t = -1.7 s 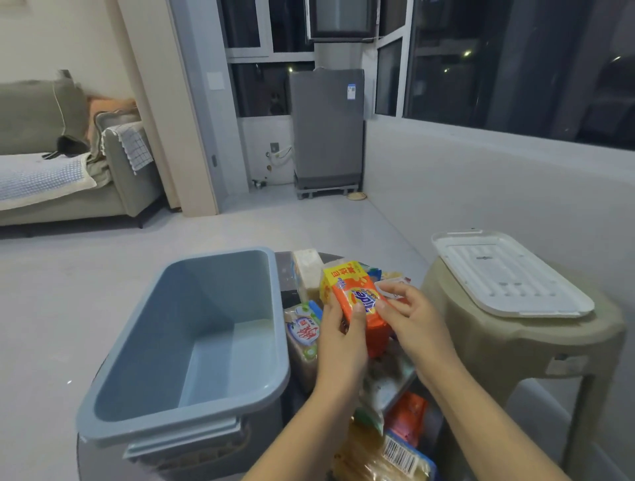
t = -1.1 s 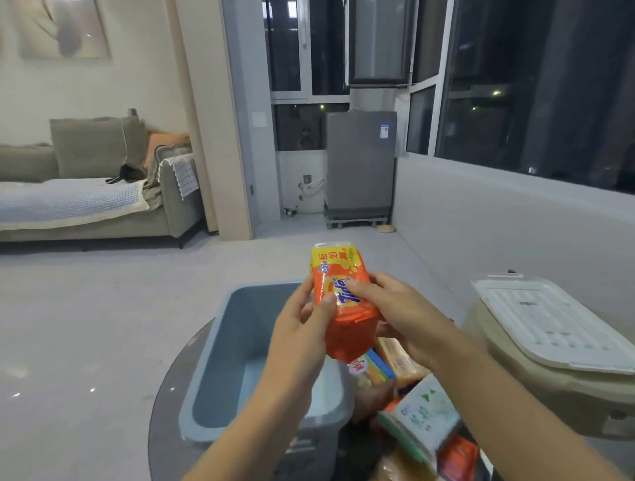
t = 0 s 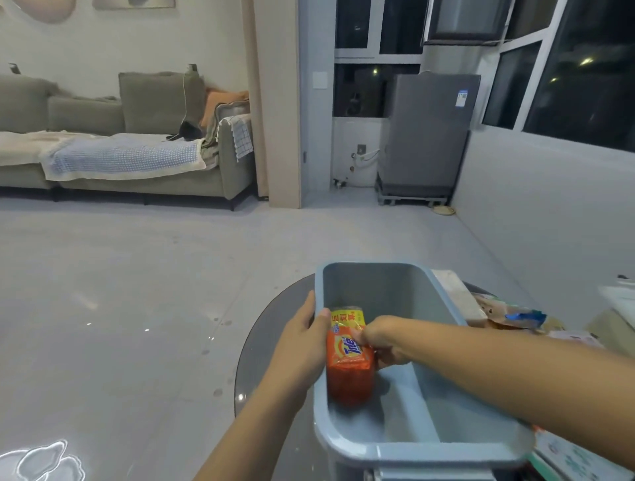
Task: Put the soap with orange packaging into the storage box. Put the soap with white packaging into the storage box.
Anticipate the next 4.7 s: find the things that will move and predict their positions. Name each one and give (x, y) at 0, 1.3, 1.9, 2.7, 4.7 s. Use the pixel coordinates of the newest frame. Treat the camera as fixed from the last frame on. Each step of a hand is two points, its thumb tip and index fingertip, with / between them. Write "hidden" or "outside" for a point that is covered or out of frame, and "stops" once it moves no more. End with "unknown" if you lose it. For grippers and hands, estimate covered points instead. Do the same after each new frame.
orange Tide soap pack: (349, 354) (383, 360) stops
white soap pack: hidden (459, 298) (452, 290) (476, 247) (419, 353)
left hand: (325, 309)/(343, 290) (427, 255)/(418, 245) (440, 269)/(431, 258) (468, 218)/(442, 212) (406, 299)/(398, 309)
right hand: (350, 332)/(352, 343) (458, 286)/(466, 279) (441, 285)/(449, 284) (446, 240)/(453, 230) (450, 298)/(434, 281)

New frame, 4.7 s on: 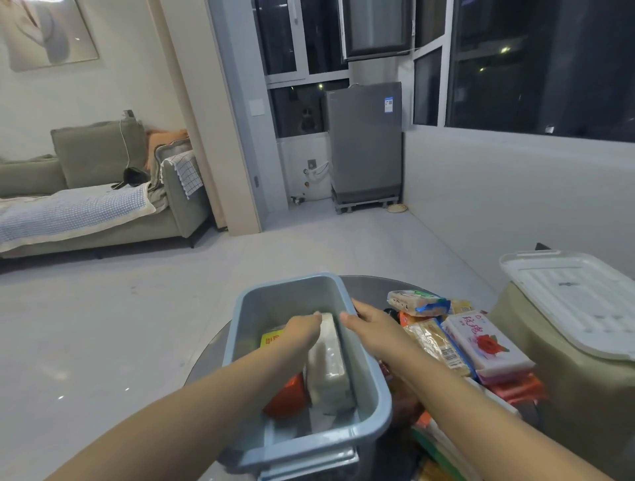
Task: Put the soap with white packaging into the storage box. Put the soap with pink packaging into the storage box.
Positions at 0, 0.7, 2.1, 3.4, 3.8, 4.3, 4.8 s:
white soap pack: (328, 364) (324, 344) stops
pink rose soap pack: (485, 344) hidden (469, 393) (444, 317) (324, 306) (314, 367) (331, 395)
white and green soap pack: (446, 446) (446, 446) (446, 446) (430, 388) (319, 373) hidden hidden
left hand: (320, 314)/(320, 324) (420, 305)/(423, 298) (446, 375)/(459, 362) (422, 318)/(427, 284) (310, 305)/(319, 279) (317, 345)/(321, 365) (328, 379)/(333, 401)
right hand: (342, 308)/(332, 294) (455, 330)/(438, 320) (467, 404)/(480, 396) (448, 328)/(476, 310) (334, 312)/(350, 283) (321, 365)/(327, 341) (342, 338)/(330, 312)

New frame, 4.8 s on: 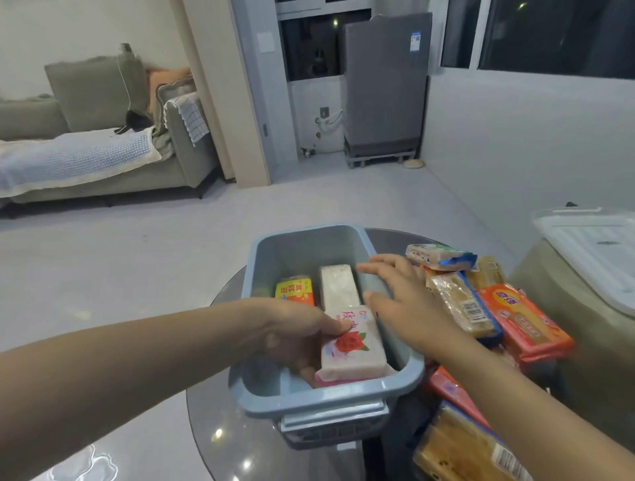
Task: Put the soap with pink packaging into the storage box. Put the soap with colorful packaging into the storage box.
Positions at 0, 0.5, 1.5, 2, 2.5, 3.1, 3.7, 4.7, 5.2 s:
pink rose soap pack: (350, 343) (358, 361) (362, 356) (354, 355) stops
colorful blue-green soap pack: (441, 344) (441, 344) (441, 344) (441, 344) (432, 328) (424, 313) (420, 315) (428, 316) (488, 297)
left hand: (347, 328)/(352, 349) (356, 358)/(360, 375) (380, 360)/(358, 369) (383, 275)/(357, 314) (473, 287)/(466, 260) (429, 321)/(407, 298) (413, 329)/(409, 311) (406, 325)/(412, 313) (453, 302)/(455, 286)
right hand: (365, 287)/(353, 260) (364, 285)/(357, 258) (371, 294)/(363, 261) (418, 303)/(404, 284) (484, 310)/(468, 300) (446, 319)/(436, 314) (438, 328)/(437, 321) (440, 334)/(447, 325) (498, 304)/(499, 302)

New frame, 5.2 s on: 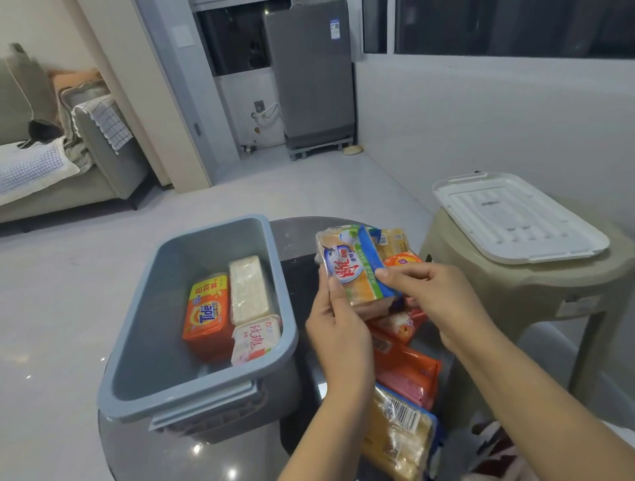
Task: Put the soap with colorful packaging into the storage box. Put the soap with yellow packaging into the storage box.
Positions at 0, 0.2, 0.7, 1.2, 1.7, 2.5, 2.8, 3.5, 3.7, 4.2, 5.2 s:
colorful blue-green soap pack: (354, 266) (359, 257) (250, 246) (139, 288) (190, 338) (210, 358) (214, 363) (205, 367) (202, 362) stops
left hand: (334, 276)/(340, 260) (338, 269)/(345, 248) (213, 253)/(241, 238) (111, 289)/(145, 293) (145, 303)/(142, 287) (152, 313)/(138, 281) (158, 316)/(143, 284) (148, 315)/(140, 290) (145, 306)/(141, 284) (250, 292)/(258, 265) (373, 348)/(365, 322)
right hand: (373, 271)/(376, 269) (380, 262)/(387, 257) (287, 244)/(291, 204) (138, 258)/(159, 245) (164, 316)/(179, 328) (190, 351)/(197, 348) (201, 370)/(197, 338) (186, 361)/(194, 335) (195, 319)/(187, 306) (300, 298)/(284, 287) (400, 377)/(399, 347)

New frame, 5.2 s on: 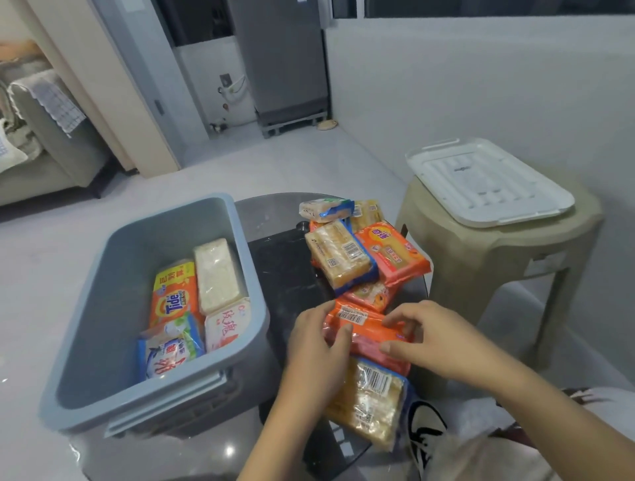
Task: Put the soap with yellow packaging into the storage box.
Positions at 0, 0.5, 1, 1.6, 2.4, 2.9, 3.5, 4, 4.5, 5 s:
yellow soap pack with blue edge: (369, 399) (364, 394) (367, 387) (356, 268) (324, 239) (343, 217) (179, 187) (159, 246) (167, 257) (152, 258)
yellow soap pack with blue edge: (340, 254) (340, 254) (340, 254) hidden hidden (367, 268) (218, 265) (182, 293) (183, 300) (179, 300)
left hand: (348, 319)/(339, 294) (342, 350)/(327, 314) (343, 346)/(329, 314) (338, 253)/(317, 243) (329, 248)/(317, 225) (342, 232)/(328, 198) (176, 194)/(174, 155) (148, 248)/(164, 233) (151, 266)/(166, 247) (142, 260)/(133, 234)
right hand: (376, 345)/(375, 316) (377, 397)/(374, 318) (390, 395)/(387, 337) (380, 275)/(372, 277) (343, 236)/(334, 237) (370, 214)/(359, 229) (197, 184)/(186, 187) (167, 245)/(171, 250) (179, 267)/(181, 266) (161, 266)/(165, 260)

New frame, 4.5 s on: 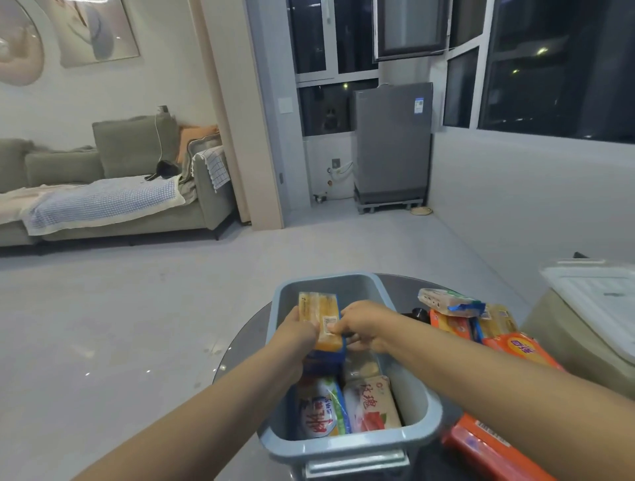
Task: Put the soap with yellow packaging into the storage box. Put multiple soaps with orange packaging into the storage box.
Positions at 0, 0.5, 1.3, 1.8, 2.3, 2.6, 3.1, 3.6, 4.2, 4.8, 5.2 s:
yellow soap pack with blue edge: (320, 318) (314, 318) (306, 322) stops
yellow soap pack with blue edge: (324, 361) (326, 361) (312, 364) stops
orange soap pack: (524, 350) (524, 350) (524, 350) (524, 350) (517, 358) (514, 363) (518, 369) (522, 384) (578, 383) (602, 393) (574, 370)
orange soap pack: (526, 414) (526, 414) (526, 414) (526, 414) (526, 414) (526, 414) (526, 414) (526, 404) (526, 393) (542, 398) (541, 343)
left hand: (314, 325)/(323, 310) (313, 318)/(305, 294) (294, 327)/(276, 298) (344, 324)/(332, 295) (485, 348)/(500, 326) (517, 371)/(512, 344) (492, 380)/(475, 364) (511, 376)/(509, 376) (530, 386)/(497, 368) (552, 397)/(514, 371) (531, 324)/(504, 313)
right hand: (328, 330)/(326, 329) (318, 326)/(321, 321) (314, 320)/(319, 320) (384, 310)/(369, 306) (511, 344)/(500, 331) (526, 359)/(526, 349) (517, 364)/(540, 376) (525, 384)/(547, 413) (587, 381)/(614, 368) (619, 387)/outside (597, 368)/(615, 351)

